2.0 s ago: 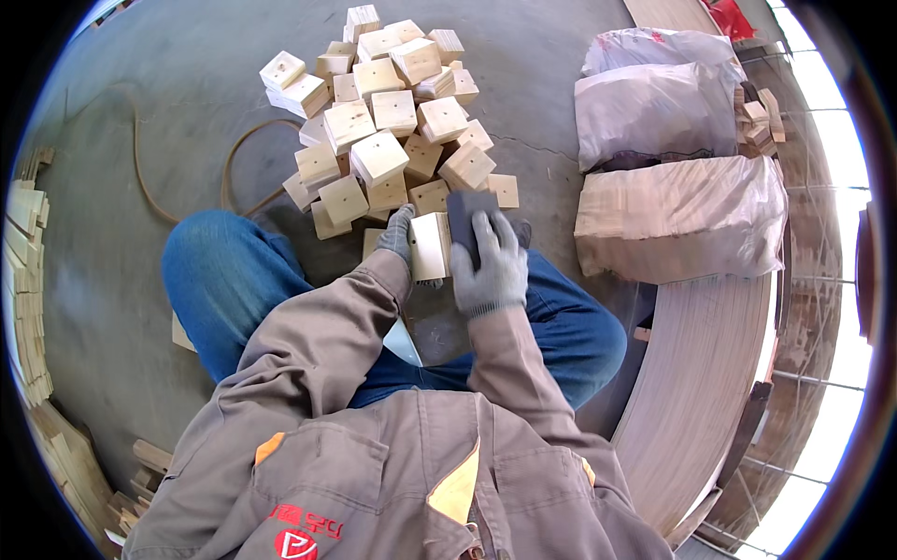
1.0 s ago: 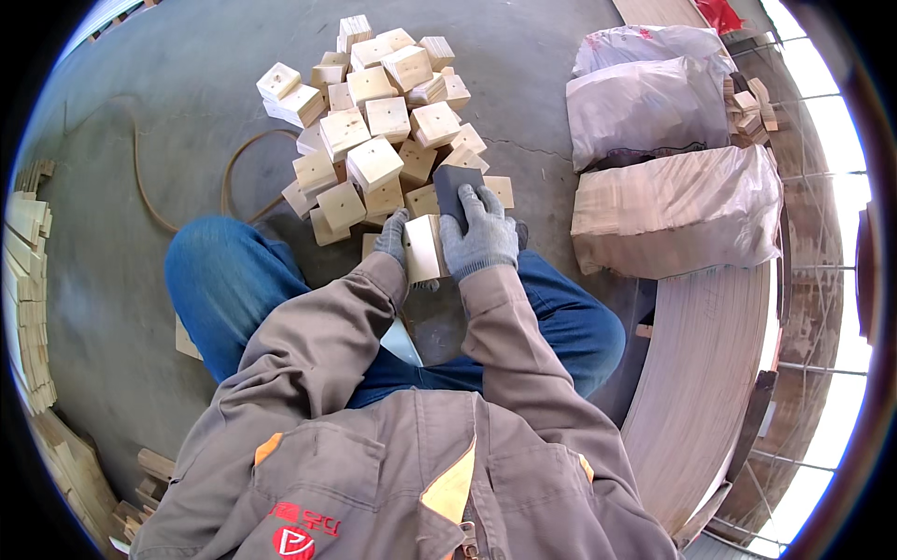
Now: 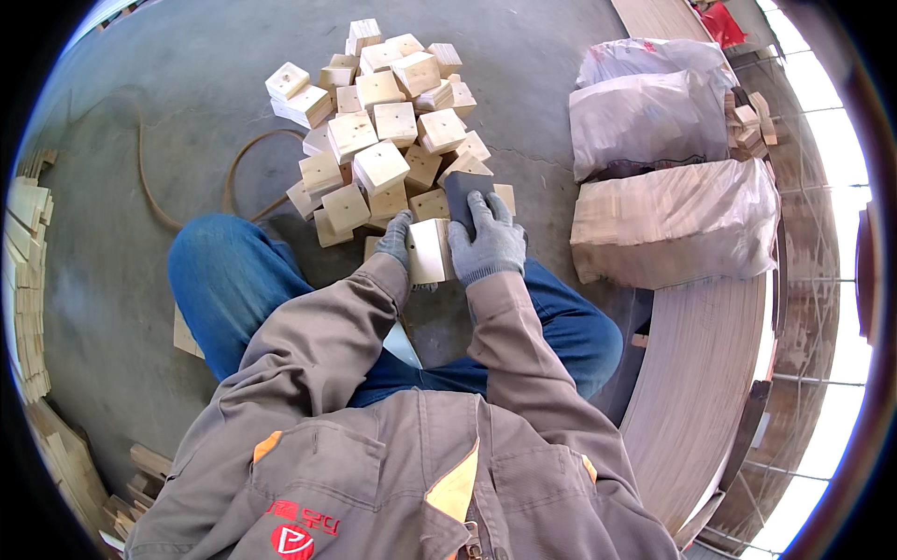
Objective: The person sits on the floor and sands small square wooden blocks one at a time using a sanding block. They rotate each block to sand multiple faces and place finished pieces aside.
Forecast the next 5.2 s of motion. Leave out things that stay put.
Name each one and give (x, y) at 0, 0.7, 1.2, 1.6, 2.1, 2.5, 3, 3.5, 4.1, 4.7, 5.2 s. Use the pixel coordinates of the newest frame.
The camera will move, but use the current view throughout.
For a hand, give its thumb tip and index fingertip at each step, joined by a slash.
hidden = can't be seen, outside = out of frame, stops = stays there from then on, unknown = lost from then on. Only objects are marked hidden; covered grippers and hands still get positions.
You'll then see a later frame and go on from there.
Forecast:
dark gray sanding block: (471, 206) (466, 239) (475, 248) (471, 249) (472, 231) (466, 238) (461, 250) (468, 200) (472, 269) (463, 255) (465, 221)
right hand: (458, 228)/(480, 199) (453, 265)/(473, 231) (462, 276)/(483, 241) (458, 278)/(479, 243) (459, 257)/(480, 222) (456, 268)/(476, 233) (451, 282)/(472, 244) (457, 223)/(479, 193) (457, 303)/(481, 265) (450, 288)/(474, 252) (456, 247)/(477, 213)

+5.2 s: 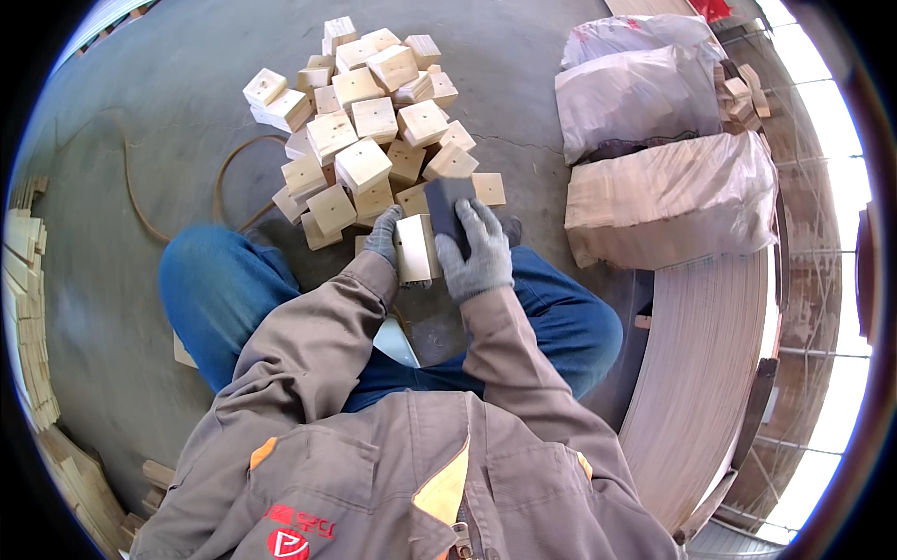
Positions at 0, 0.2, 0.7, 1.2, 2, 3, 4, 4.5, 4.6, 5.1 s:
pale laminated wooden block: (419, 248) (426, 248) (418, 244) (430, 256) (422, 221) (417, 211) (414, 222) (426, 228) (417, 230) (431, 243)
dark gray sanding block: (451, 214) (481, 200) (450, 250) (490, 231) (464, 248) (460, 245) (446, 236) (474, 225) (466, 241) (470, 199)
left hand: (394, 206)/(418, 219) (393, 201)/(413, 211) (395, 201)/(422, 213) (405, 202)/(431, 218) (391, 198)/(407, 190) (376, 184)/(414, 183) (385, 198)/(417, 204) (399, 198)/(426, 205) (395, 200)/(417, 204) (418, 215)/(423, 218)
right hand: (443, 242)/(463, 205) (473, 214)/(496, 192) (442, 291)/(458, 249) (491, 231)/(497, 216) (475, 249)/(469, 228) (464, 247)/(466, 228) (437, 263)/(456, 226) (471, 237)/(490, 211) (464, 264)/(484, 233) (462, 214)/(483, 193)

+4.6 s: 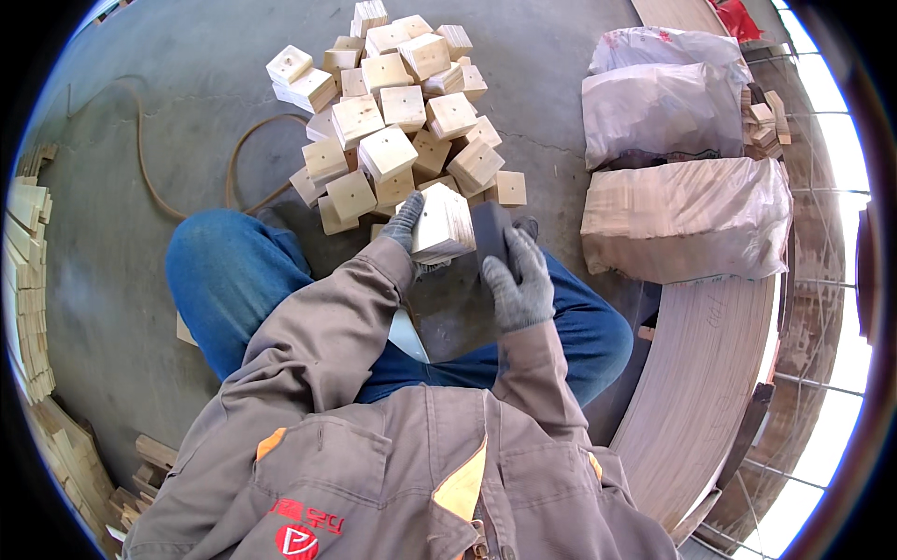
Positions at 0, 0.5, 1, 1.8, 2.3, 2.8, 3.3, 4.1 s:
pale laminated wooden block: (440, 224) (452, 238) (436, 221) (444, 221) (463, 237) (452, 226) (456, 233) (454, 234)
dark gray sanding block: (492, 241) (497, 198) (481, 249) (481, 257) (496, 183) (484, 247) (498, 219) (496, 209)
left hand: (420, 191)/(441, 197) (442, 209)/(446, 212) (411, 191)/(433, 196) (408, 189)/(449, 194) (441, 201)/(468, 213) (424, 191)/(463, 201) (431, 194)/(461, 208) (421, 195)/(457, 206)
right hand: (488, 263)/(510, 234) (488, 212)/(511, 193) (473, 272)/(495, 241) (469, 288)/(492, 251) (492, 196)/(510, 173) (474, 284)/(496, 243) (491, 245)/(513, 212) (485, 233)/(508, 198)

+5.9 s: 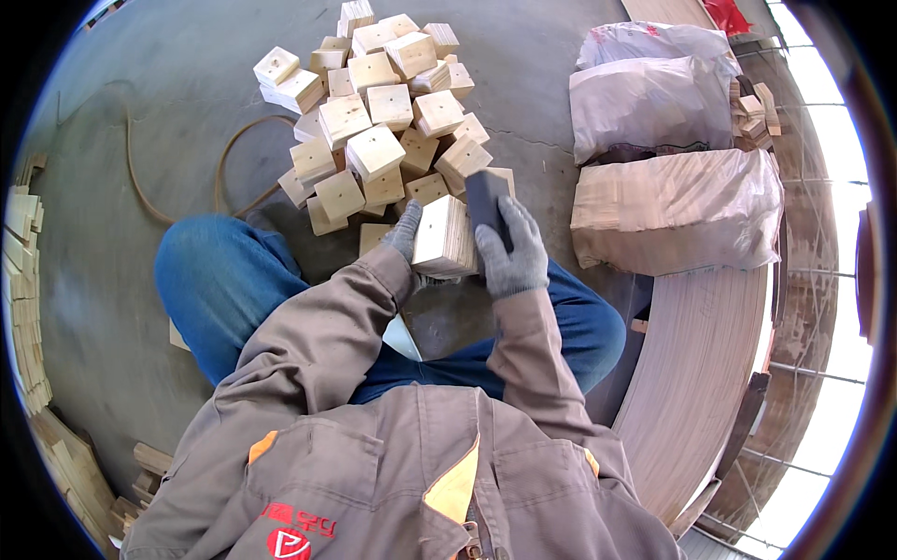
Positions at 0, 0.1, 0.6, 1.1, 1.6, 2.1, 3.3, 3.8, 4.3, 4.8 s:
dark gray sanding block: (489, 209) (468, 245) (487, 195) (469, 263) (492, 210) (481, 244) (503, 208) (500, 232) (500, 223) (493, 245)
left hand: (414, 200)/(446, 214) (405, 198)/(445, 206) (419, 201)/(449, 214) (407, 194)/(444, 205) (415, 201)/(443, 213) (417, 200)/(447, 212) (416, 203)/(442, 217) (393, 194)/(433, 200) (417, 200)/(437, 213) (413, 198)/(434, 208)
right hand: (482, 233)/(505, 201) (463, 277)/(484, 237) (479, 220)/(500, 190) (462, 297)/(481, 257) (481, 234)/(504, 203) (474, 275)/(494, 237) (495, 227)/(519, 202) (492, 251)/(514, 227) (488, 244)/(511, 221) (500, 246)/(500, 229)

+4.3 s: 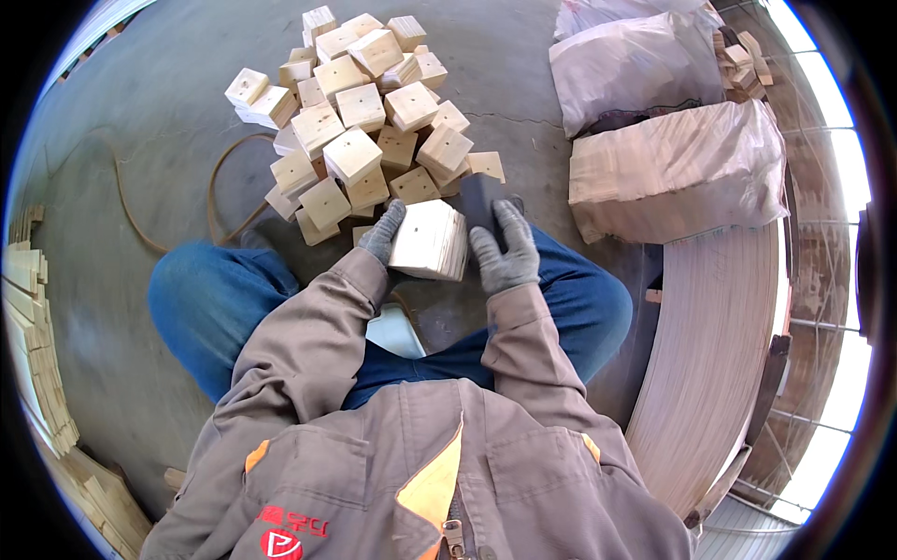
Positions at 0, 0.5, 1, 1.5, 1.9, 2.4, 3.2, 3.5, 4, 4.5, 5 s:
pale laminated wooden block: (428, 239) (425, 239) (433, 222) (423, 215) (405, 215) (402, 214) (414, 209) (416, 209) (425, 219) (413, 206) (423, 213)
dark gray sanding block: (485, 211) (482, 235) (487, 233) (477, 229) (458, 231) (453, 239) (491, 234) (468, 227) (474, 221) (485, 217) (466, 193)
left hand: (398, 199)/(422, 209) (393, 198)/(418, 204) (397, 214)/(425, 199) (370, 196)/(417, 203) (373, 192)/(406, 194) (385, 197)/(400, 200) (388, 191)/(409, 194) (384, 192)/(409, 192) (388, 189)/(428, 196) (369, 181)/(409, 181) (384, 187)/(417, 188)
right hand: (475, 234)/(496, 207) (489, 235)/(488, 217) (499, 232)/(491, 216) (486, 233)/(484, 214) (462, 240)/(470, 217) (452, 260)/(469, 231) (491, 238)/(502, 221) (469, 247)/(484, 224) (468, 247)/(489, 220) (477, 243)/(502, 209) (460, 216)/(479, 185)

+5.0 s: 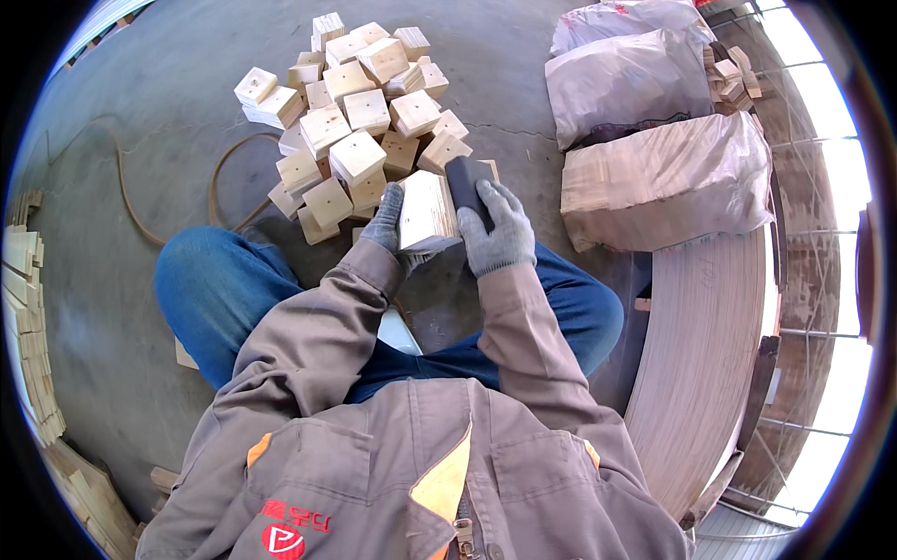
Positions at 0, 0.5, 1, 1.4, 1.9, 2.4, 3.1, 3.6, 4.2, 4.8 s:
pale laminated wooden block: (428, 211) (413, 206) (438, 222) (416, 208) (434, 225) (420, 216) (418, 217) (437, 231) (418, 215) (423, 220)
dark gray sanding block: (471, 193) (465, 224) (473, 179) (467, 233) (469, 181) (461, 220) (460, 216) (481, 190) (465, 230) (467, 211)
left hand: (392, 185)/(423, 188) (382, 182)/(413, 184) (405, 190)/(437, 198) (384, 184)/(410, 188) (404, 191)/(435, 200) (393, 187)/(420, 194) (387, 188)/(418, 195) (404, 198)/(432, 208) (393, 189)/(414, 196) (395, 192)/(413, 199)
right hand: (464, 214)/(483, 186) (466, 244)/(480, 217) (472, 194)/(486, 174) (465, 255)/(481, 226) (468, 195)/(482, 176) (459, 245)/(474, 214) (461, 237)/(476, 209) (478, 204)/(493, 186) (463, 248)/(480, 224) (466, 224)/(482, 205)

